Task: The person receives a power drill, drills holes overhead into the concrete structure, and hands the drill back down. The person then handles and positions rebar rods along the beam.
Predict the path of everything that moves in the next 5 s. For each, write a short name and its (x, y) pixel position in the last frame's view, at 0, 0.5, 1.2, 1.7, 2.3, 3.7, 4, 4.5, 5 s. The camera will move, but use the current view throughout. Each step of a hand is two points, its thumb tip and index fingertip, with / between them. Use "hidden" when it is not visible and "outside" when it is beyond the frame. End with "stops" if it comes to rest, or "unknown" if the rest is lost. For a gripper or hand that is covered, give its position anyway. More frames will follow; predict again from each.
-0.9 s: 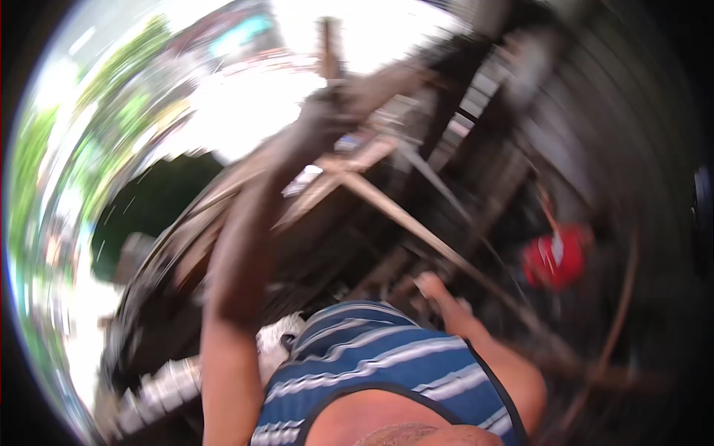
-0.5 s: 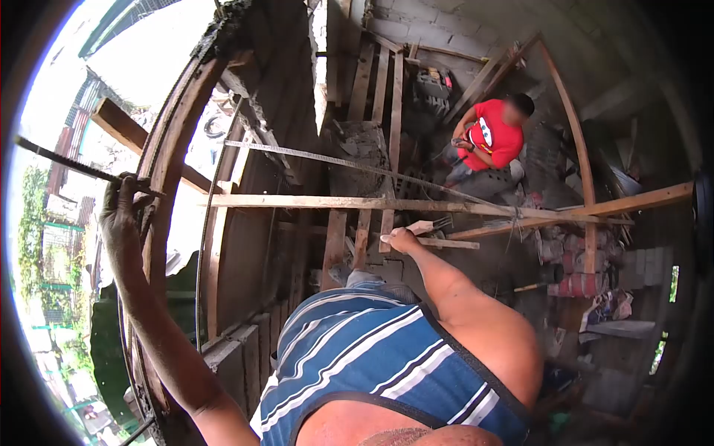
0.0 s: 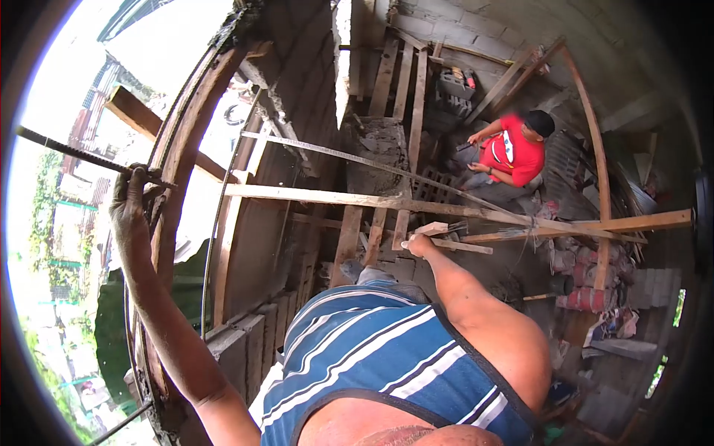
short dark rebar rod: (89, 157) (83, 157) (63, 116) (62, 111) (57, 112) (46, 103) (50, 98) (46, 101) (68, 128)
left hand: (137, 169)/(146, 164) (136, 170)/(145, 165) (131, 186)/(133, 186) (133, 188)/(133, 183) (131, 191)/(132, 187) (129, 191)/(132, 188) (129, 187)/(134, 185) (128, 190)/(133, 188) (142, 176)/(145, 169)
right hand: (401, 241)/(410, 241) (398, 250)/(400, 250) (306, 142)/(301, 140) (308, 151)/(309, 134) (312, 150)/(317, 140) (307, 158)/(313, 145) (307, 157)/(314, 145) (307, 153)/(317, 148) (317, 165)/(318, 153)

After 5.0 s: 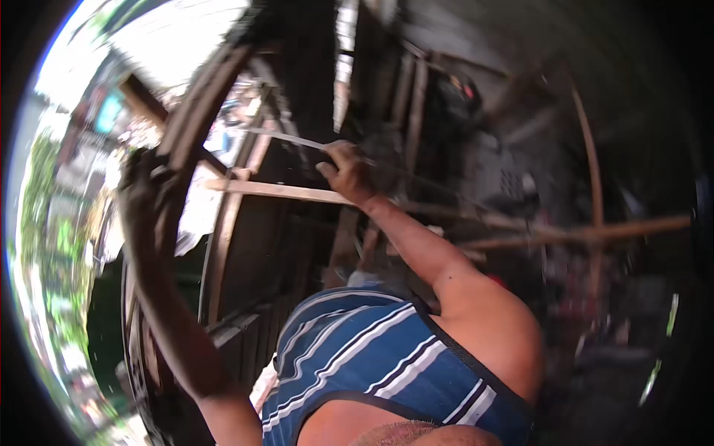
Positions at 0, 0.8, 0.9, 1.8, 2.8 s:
short dark rebar rod: (84, 101) (121, 146) (124, 148) hidden (112, 132)
right hand: (323, 162)/(324, 150) (426, 290)/(433, 298) (426, 289)/(434, 297) (403, 277)/(412, 285) (390, 266)/(398, 265)

